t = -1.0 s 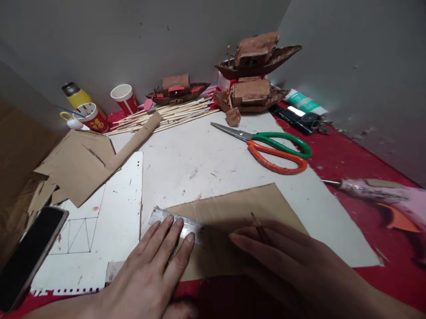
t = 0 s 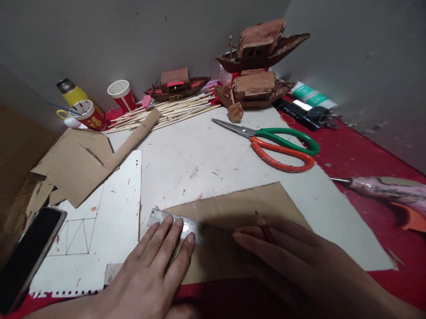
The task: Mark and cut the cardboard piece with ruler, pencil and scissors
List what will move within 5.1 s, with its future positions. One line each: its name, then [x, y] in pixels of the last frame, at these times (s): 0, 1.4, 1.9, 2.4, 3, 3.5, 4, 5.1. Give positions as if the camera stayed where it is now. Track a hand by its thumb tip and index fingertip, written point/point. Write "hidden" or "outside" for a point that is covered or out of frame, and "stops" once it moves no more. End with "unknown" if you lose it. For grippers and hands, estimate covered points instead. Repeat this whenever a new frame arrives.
clear plastic ruler: [217, 242] [218, 241] [217, 241] [217, 241] [216, 241] [216, 241] [212, 240] [204, 239]
red pencil: [269, 237] [267, 237] [267, 238] [266, 239] [265, 239] [265, 238] [307, 247] [197, 196]
left hand: [195, 307]/[193, 239] [195, 306]/[195, 237] [196, 308]/[194, 238] [196, 309]/[193, 237] [196, 310]/[194, 239] [194, 308]/[194, 238] [192, 300]/[195, 238] [205, 309]/[197, 238]
right hand: [257, 252]/[231, 239] [249, 252]/[229, 238] [250, 253]/[229, 240] unknown

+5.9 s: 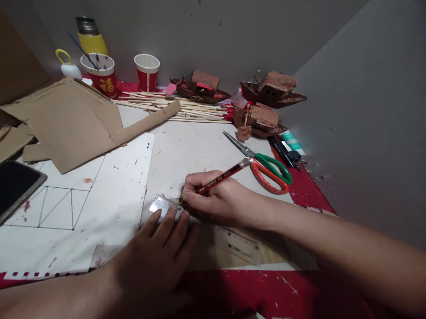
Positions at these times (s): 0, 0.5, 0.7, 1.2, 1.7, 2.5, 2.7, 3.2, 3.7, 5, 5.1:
clear plastic ruler: [204, 230] [204, 230] [205, 230] [205, 231] [205, 231] [202, 229] [200, 229] [199, 232] [201, 242] [203, 261] [203, 262]
red pencil: [220, 179] [231, 186] [235, 188] [244, 193] [252, 203] [275, 209] [282, 209] [284, 214] [283, 227] [274, 253] [278, 257]
rectangular brown cardboard piece: [222, 236] [222, 236] [222, 236] [222, 236] [222, 236] [222, 236] [222, 236] [222, 236] [222, 236] [230, 258] [232, 262]
left hand: [195, 294]/[198, 229] [195, 293]/[198, 228] [194, 293]/[198, 228] [195, 294]/[199, 229] [195, 292]/[199, 229] [192, 291]/[197, 229] [191, 290]/[195, 231] [194, 291]/[194, 236] [194, 286]/[195, 245] [175, 263]/[179, 241] [173, 263]/[172, 251]
right hand: [187, 198]/[196, 206] [199, 206]/[209, 213] [201, 208]/[213, 215] [207, 212]/[222, 218] [211, 216]/[227, 223] [218, 208]/[223, 220] [222, 206]/[228, 217] [224, 206]/[227, 216] [231, 209]/[220, 214] [240, 246]/[233, 220] [242, 246]/[239, 232]

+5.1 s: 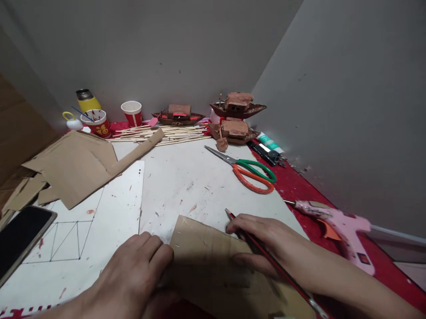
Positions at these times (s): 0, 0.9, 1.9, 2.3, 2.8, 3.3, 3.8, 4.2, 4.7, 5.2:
clear plastic ruler: [200, 275] [152, 209] [159, 198] [159, 198] [159, 198] [159, 198] [159, 198] [156, 204] [150, 200] [145, 196]
red pencil: [268, 258] [278, 229] [224, 170] [222, 170] [222, 170] [223, 170] [226, 170] [241, 171] [237, 171] [237, 173]
rectangular brown cardboard piece: [230, 271] [213, 258] stops
left hand: [172, 279]/[169, 267] [148, 214]/[150, 203] [199, 242]/[198, 206] [200, 242]/[199, 206] [200, 242]/[198, 208] [200, 242]/[199, 208] [200, 241]/[200, 207] [168, 186]/[161, 174] [162, 186]/[157, 174] [158, 178]/[159, 173]
right hand: [235, 252]/[231, 240] [247, 203]/[236, 201] [201, 176]/[205, 184] [198, 179]/[203, 186] [198, 178]/[202, 185] [198, 178]/[203, 185] [201, 175]/[205, 183] [211, 168]/[206, 172] [210, 168]/[204, 172] [213, 166]/[205, 169]

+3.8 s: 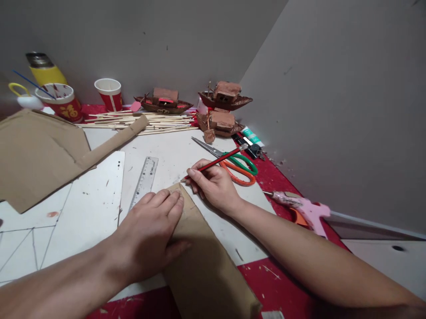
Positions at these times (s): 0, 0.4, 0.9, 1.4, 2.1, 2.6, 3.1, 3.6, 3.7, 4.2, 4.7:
clear plastic ruler: [140, 196] [137, 201] [130, 197] [124, 194] [185, 240] [187, 236] [183, 227] stops
red pencil: [214, 163] [229, 165] [225, 165] [226, 167] [223, 169] [222, 170] [221, 171] [214, 181] [210, 183] [208, 183] [206, 174]
left hand: [186, 240]/[185, 203] [151, 182]/[143, 167] [145, 181]/[139, 168] [140, 172]/[140, 166] [157, 210]/[160, 221] [161, 239]/[161, 245] [171, 264]/[176, 215] [171, 266]/[178, 214] [171, 267]/[179, 213] [173, 270]/[177, 213] [177, 271]/[172, 213]
right hand: [188, 169]/[191, 178] [200, 161]/[193, 165] [198, 161]/[191, 166] [201, 159]/[192, 163] [200, 158]/[191, 163] [199, 160]/[191, 164] [197, 162]/[190, 166] [192, 171]/[185, 174] [192, 175]/[185, 177] [190, 178]/[183, 182] [187, 175]/[184, 182]

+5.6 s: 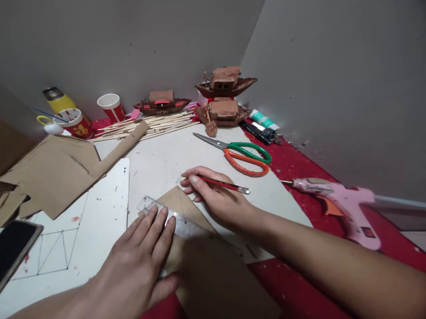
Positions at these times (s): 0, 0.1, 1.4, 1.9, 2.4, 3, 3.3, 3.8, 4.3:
red pencil: [215, 183] [215, 183] [216, 183] [217, 184] [217, 185] [217, 184] [240, 182] [201, 190] [198, 192]
right hand: [189, 177]/[182, 179] [189, 177]/[182, 179] [190, 176]/[183, 176] [190, 176]/[182, 177] [191, 176]/[183, 177] [190, 175]/[182, 177] [193, 180]/[179, 180] [176, 198]/[168, 201] [174, 198]/[166, 204]

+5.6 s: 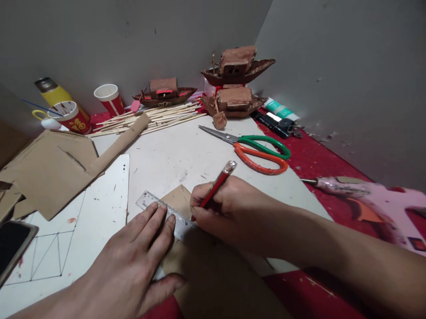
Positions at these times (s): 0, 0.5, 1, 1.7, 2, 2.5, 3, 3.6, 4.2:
clear plastic ruler: [183, 229] [184, 242] [186, 245] [187, 245] [187, 246] [178, 244] [160, 251] [137, 241] [150, 244]
red pencil: [215, 188] [237, 156] [228, 184] [226, 193] [224, 193] [241, 176] [250, 172] [252, 166] [250, 165]
left hand: [180, 275]/[176, 222] [174, 269]/[173, 235] [169, 258]/[174, 230] [171, 259]/[183, 236] [170, 260]/[183, 236] [164, 255]/[171, 251] [153, 280]/[172, 245] [135, 220]/[137, 224] [130, 266]/[147, 231]
right hand: [199, 210]/[209, 223] [197, 161]/[195, 174] [185, 192]/[182, 193] [198, 209]/[200, 218] [197, 211]/[199, 220] [202, 182]/[198, 187] [206, 164]/[195, 171] [207, 156]/[195, 165] [205, 157]/[194, 166]

